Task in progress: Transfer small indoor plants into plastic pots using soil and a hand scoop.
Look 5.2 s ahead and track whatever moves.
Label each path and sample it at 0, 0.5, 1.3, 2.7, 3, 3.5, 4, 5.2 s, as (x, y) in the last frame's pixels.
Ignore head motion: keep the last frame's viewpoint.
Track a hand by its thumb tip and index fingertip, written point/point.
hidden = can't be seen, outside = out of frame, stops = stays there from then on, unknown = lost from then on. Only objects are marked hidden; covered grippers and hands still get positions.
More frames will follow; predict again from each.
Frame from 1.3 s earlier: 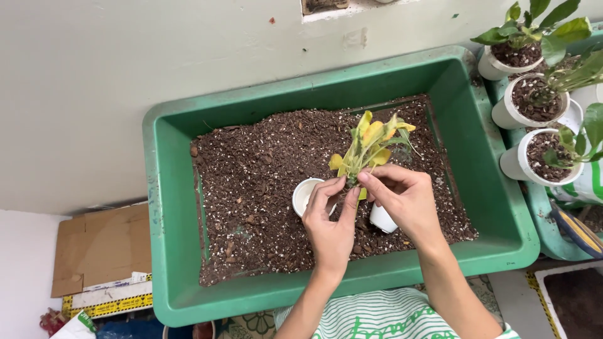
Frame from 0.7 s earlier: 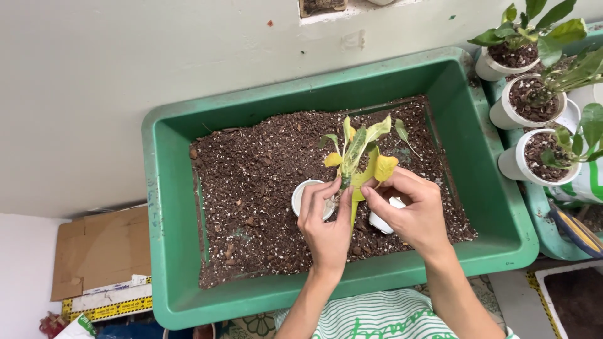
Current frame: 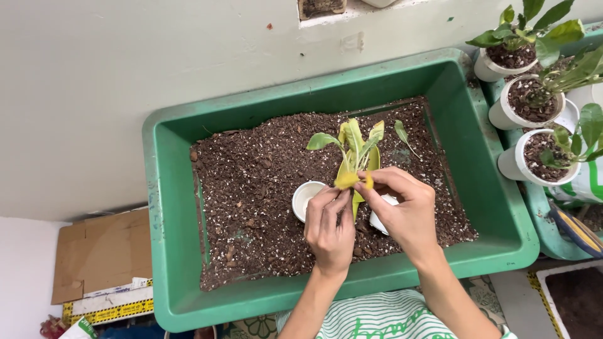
small plant with green and yellow leaves: (354, 151) (354, 151) (354, 154) (349, 152) (353, 153) (372, 157) (362, 151) (361, 189)
pair of yellow leaves: (363, 179) (357, 183) (363, 192) (393, 176) (391, 172) (395, 190) (400, 210) hidden
left hand: (349, 196)/(344, 191) (343, 197)/(343, 192) (345, 196)/(338, 187) (333, 188)/(340, 183) (335, 187)/(348, 190) (354, 195)/(354, 187) (346, 193)/(349, 186) (355, 227)/(364, 215)
right hand: (360, 188)/(363, 173) (364, 188)/(363, 169) (367, 192)/(366, 181) (384, 190)/(379, 167) (388, 185)/(373, 177) (371, 188)/(369, 184) (385, 214)/(382, 209) (368, 232)/(377, 216)

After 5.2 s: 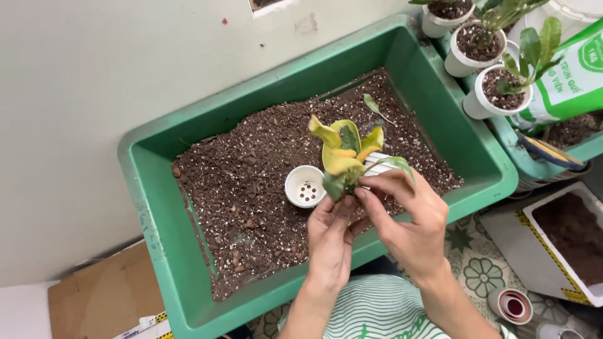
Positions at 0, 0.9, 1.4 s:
small plant with green and yellow leaves: (346, 158) (346, 118) (337, 104)
narrow yellow-orange leaf: (347, 153) (359, 145) (402, 140)
left hand: (349, 197)/(354, 184) (343, 162)/(350, 154) (340, 144)/(342, 139)
right hand: (361, 193)/(366, 174) (359, 153)/(366, 136) (370, 151)/(371, 138)

